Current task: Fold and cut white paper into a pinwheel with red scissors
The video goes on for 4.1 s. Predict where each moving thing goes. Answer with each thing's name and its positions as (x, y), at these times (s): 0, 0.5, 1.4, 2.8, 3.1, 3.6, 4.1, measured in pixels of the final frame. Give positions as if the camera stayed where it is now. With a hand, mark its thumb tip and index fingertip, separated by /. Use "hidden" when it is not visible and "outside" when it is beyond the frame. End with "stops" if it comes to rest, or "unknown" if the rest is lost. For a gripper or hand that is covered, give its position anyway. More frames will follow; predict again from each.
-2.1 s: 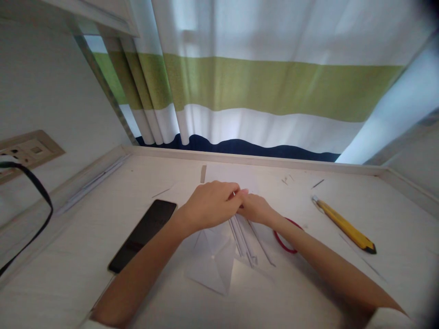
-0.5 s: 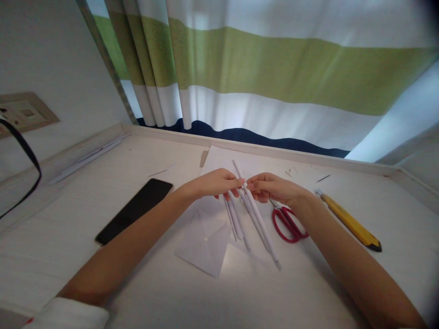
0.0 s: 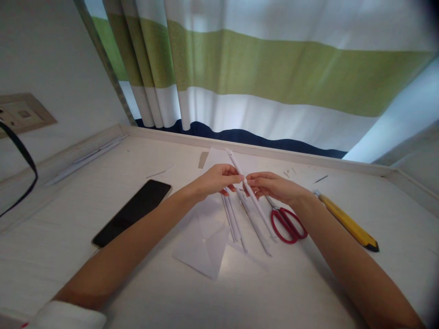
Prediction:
rolled white paper stick: (250, 193) (248, 187) (245, 178) (259, 177) stops
left hand: (247, 178)/(242, 181) (249, 180)/(243, 178) (247, 180)/(247, 177) (231, 179)/(227, 180) (227, 191)/(225, 193) (240, 186)/(242, 189) (257, 190)/(259, 195)
right hand: (248, 185)/(245, 189) (247, 186)/(243, 188) (248, 177)/(243, 185) (220, 239)/(223, 224) (223, 248)/(226, 236) (221, 259)/(226, 242) (221, 259)/(231, 243)

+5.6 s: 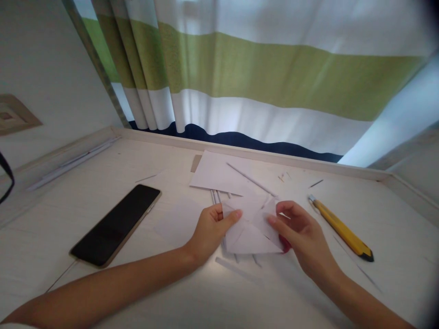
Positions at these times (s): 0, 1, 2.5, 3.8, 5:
left hand: (244, 212)/(245, 211) (248, 231)/(250, 224) (246, 227)/(250, 225) (249, 231)/(252, 229) (249, 232)/(252, 228)
right hand: (269, 217)/(277, 213) (267, 230)/(258, 216) (254, 231)/(257, 222) (254, 229)/(257, 233) (252, 230)/(257, 235)

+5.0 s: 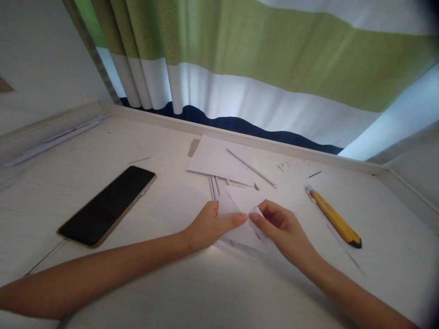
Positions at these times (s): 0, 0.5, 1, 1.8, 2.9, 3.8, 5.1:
white paper square with diagonal cuts: (246, 217) (246, 217) (248, 228) (241, 241) (227, 276) (224, 263) (218, 265)
left hand: (247, 217)/(250, 214) (246, 216)/(249, 212) (250, 231)/(251, 230) (244, 244)/(244, 246) (231, 272)/(227, 276) (219, 311)/(226, 279) (219, 312)/(224, 275)
right hand: (251, 216)/(255, 221) (255, 210)/(259, 212) (266, 202)/(262, 197) (264, 233)/(250, 234) (241, 320)/(228, 298) (245, 313)/(228, 295) (222, 250)/(214, 239)

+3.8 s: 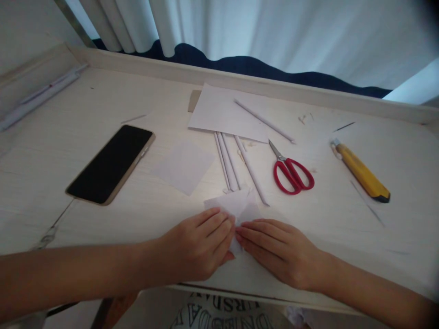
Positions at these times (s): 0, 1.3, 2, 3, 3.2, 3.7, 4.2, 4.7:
left hand: (230, 255)/(236, 231) (230, 257)/(234, 227) (226, 256)/(233, 229) (224, 268)/(234, 225) (224, 268)/(235, 224) (224, 270)/(234, 222) (224, 270)/(234, 222) (224, 253)/(234, 222)
right hand: (256, 257)/(238, 243) (231, 206)/(222, 196) (255, 173)/(238, 162) (279, 250)/(257, 236) (272, 252)/(256, 233) (269, 250)/(256, 237) (280, 254)/(258, 241) (276, 254)/(256, 242)

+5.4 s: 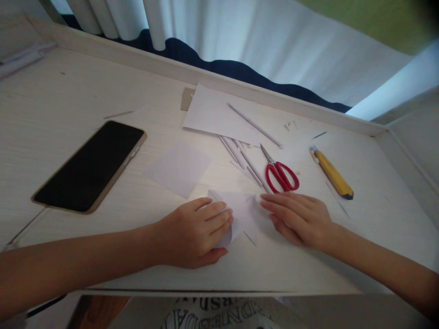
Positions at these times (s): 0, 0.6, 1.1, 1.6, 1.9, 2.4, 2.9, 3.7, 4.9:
right hand: (272, 219)/(262, 206) (260, 218)/(249, 211) (253, 231)/(240, 222) (264, 229)/(245, 218) (266, 237)/(249, 228) (257, 234)/(242, 224) (257, 233)/(241, 229) (249, 243)/(238, 232) (249, 240)/(239, 231)

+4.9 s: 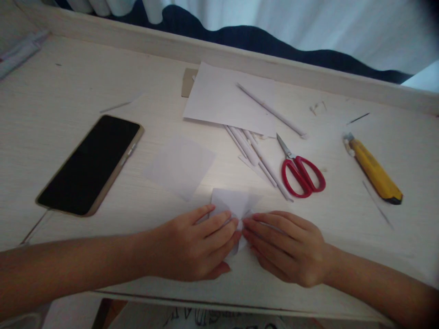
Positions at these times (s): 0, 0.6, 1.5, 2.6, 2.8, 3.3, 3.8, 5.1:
left hand: (230, 268)/(239, 236) (227, 269)/(237, 235) (224, 265)/(240, 249) (227, 274)/(239, 241) stops

